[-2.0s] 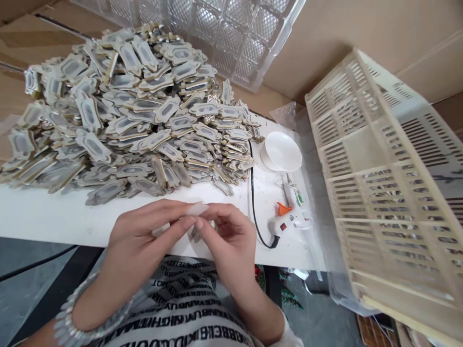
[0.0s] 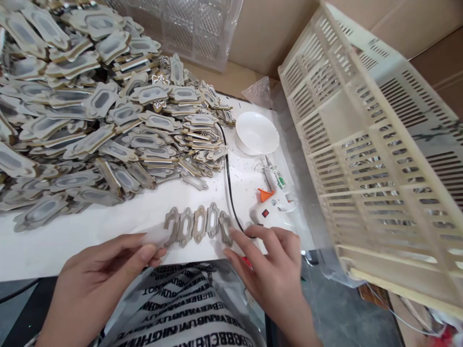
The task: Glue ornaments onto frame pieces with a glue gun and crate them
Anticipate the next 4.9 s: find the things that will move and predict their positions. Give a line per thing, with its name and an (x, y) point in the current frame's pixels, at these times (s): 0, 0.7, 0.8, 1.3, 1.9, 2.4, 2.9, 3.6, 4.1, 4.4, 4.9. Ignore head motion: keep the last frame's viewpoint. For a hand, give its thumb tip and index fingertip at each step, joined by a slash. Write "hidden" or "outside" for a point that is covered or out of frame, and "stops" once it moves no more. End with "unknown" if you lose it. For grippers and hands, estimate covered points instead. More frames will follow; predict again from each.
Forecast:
stack of thin translucent inserts: (157, 236) (174, 246) (171, 245) (153, 250) (152, 252) (167, 254) (152, 247) (150, 245) (151, 245) (154, 245) (161, 251)
left hand: (153, 242)/(154, 244) (173, 254)/(179, 257) (170, 253)/(177, 257) (157, 260)/(156, 265) (155, 258)/(159, 263) (172, 261)/(182, 258) (153, 256)/(163, 256) (151, 253)/(156, 254) (149, 252)/(156, 253) (154, 254)/(161, 256) (158, 256)/(171, 256)
right hand: (232, 243)/(231, 231) (177, 246)/(185, 254) (174, 245)/(180, 256) (216, 218)/(216, 227) (216, 216)/(217, 219) (166, 256)/(176, 258) (198, 222)/(196, 230) (195, 220)/(197, 219) (192, 243)/(200, 212) (189, 249)/(196, 219) (168, 245)/(171, 253)

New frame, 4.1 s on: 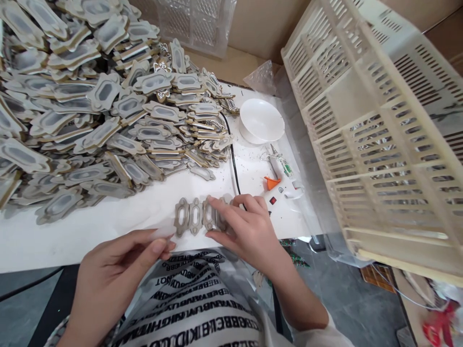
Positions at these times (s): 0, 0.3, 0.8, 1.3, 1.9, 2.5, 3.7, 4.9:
stack of thin translucent inserts: (164, 232) (167, 233) (175, 237) (165, 235) (159, 241) (139, 226) (144, 223) hidden
left hand: (163, 239)/(170, 240) (168, 241)/(175, 242) (173, 242)/(185, 242) (163, 241)/(174, 243) (154, 244)/(166, 244) (135, 229)/(142, 234) (144, 230)/(151, 238) unknown
right hand: (203, 231)/(209, 200) (201, 236)/(206, 207) (183, 230)/(185, 238) (177, 235)/(174, 242) (174, 242)/(175, 246) (196, 210)/(197, 217) (189, 214)/(186, 213) (183, 216)/(188, 220)

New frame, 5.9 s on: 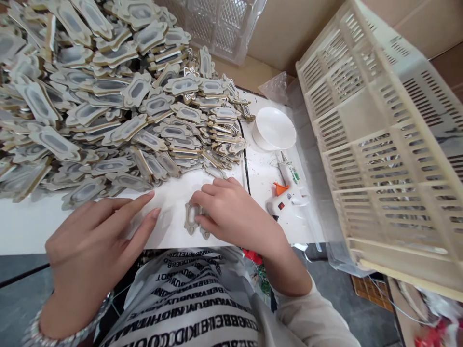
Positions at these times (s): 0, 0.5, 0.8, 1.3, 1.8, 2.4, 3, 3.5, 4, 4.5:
white hot glue gun with orange trigger: (292, 190) (292, 190) (292, 190) (292, 190) (293, 190) (299, 187) (313, 179) (357, 187) (328, 213) (277, 218)
ornate gray oblong frame piece: (191, 218) (191, 218) (191, 218) (191, 218) (191, 218) (191, 218) (191, 218) (193, 215) (228, 149) (225, 157)
left hand: (148, 210)/(151, 194) (159, 218)/(165, 206) (189, 227)/(195, 210) (190, 222)/(202, 195) (188, 218)/(205, 191) (188, 218)/(196, 182) (199, 225)/(194, 197) (192, 225)/(188, 194) (244, 174)/(209, 119) (240, 178)/(229, 125)
right hand: (196, 213)/(196, 209) (232, 212)/(222, 210) (282, 212)/(275, 209) (304, 209)/(299, 202) (289, 197)/(298, 196) (283, 186)/(304, 193) (300, 196)/(318, 207) (306, 207)/(314, 198) (287, 206)/(288, 197) (265, 209)/(255, 208)

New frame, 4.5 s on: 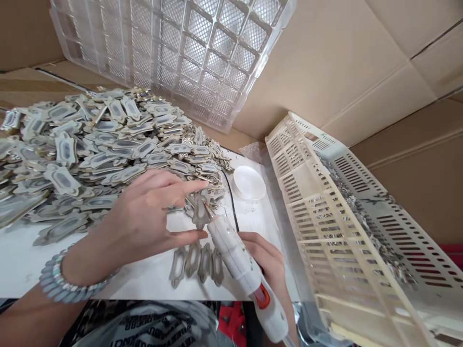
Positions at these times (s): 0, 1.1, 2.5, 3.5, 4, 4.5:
white hot glue gun with orange trigger: (241, 265) (248, 260) (259, 272) (255, 269) (259, 273) (273, 260)
ornate gray oblong frame piece: (198, 209) (198, 213) (197, 212) (197, 215) (197, 217) (182, 204)
left hand: (210, 225)/(207, 186) (206, 231)/(205, 189) (206, 227)/(204, 196) (205, 236)/(210, 217) (204, 227)/(196, 215) (191, 220)/(178, 183)
right hand: (233, 256)/(224, 253) (235, 254)/(235, 264) (241, 271)/(237, 272) (244, 278)/(235, 274) (248, 275)/(239, 276) (254, 256)/(262, 269)

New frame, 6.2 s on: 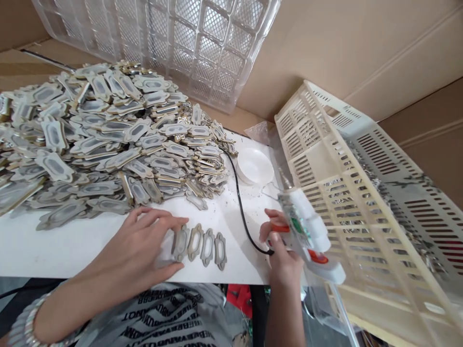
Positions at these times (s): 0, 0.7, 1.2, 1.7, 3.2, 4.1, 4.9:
white hot glue gun with orange trigger: (304, 227) (236, 241) (238, 240) (240, 239) (241, 246) (257, 226) (270, 227)
ornate gray oblong frame piece: (180, 242) (197, 194) (197, 197) (198, 198) (192, 192) (185, 184) hidden
left hand: (174, 250)/(184, 224) (201, 201)/(200, 176) (210, 209)/(199, 184) (208, 211)/(199, 189) (194, 202)/(179, 211) (196, 197)/(188, 165) (202, 143)/(175, 88)
right hand: (270, 228)/(266, 223) (231, 236)/(223, 241) (231, 235)/(224, 238) (231, 234)/(225, 237) (229, 244)/(224, 249) (240, 226)/(239, 232) (252, 225)/(247, 231)

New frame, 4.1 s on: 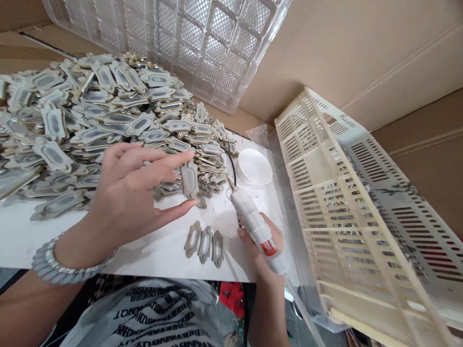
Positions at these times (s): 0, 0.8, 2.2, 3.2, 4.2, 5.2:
white hot glue gun with orange trigger: (255, 226) (268, 226) (240, 242) (244, 241) (241, 249) (244, 241)
ornate gray oblong frame piece: (192, 239) (192, 239) (212, 202) (210, 203) (205, 189) (198, 190)
left hand: (197, 194)/(192, 161) (205, 141)/(182, 84) (212, 212)/(211, 178) (207, 210)/(208, 183) (197, 199)/(179, 209) (197, 202)/(172, 203)
right hand: (239, 225)/(237, 231) (250, 224)/(245, 230) (232, 240)/(229, 243) (236, 237)/(232, 248) (234, 247)/(225, 248) (236, 240)/(236, 250)

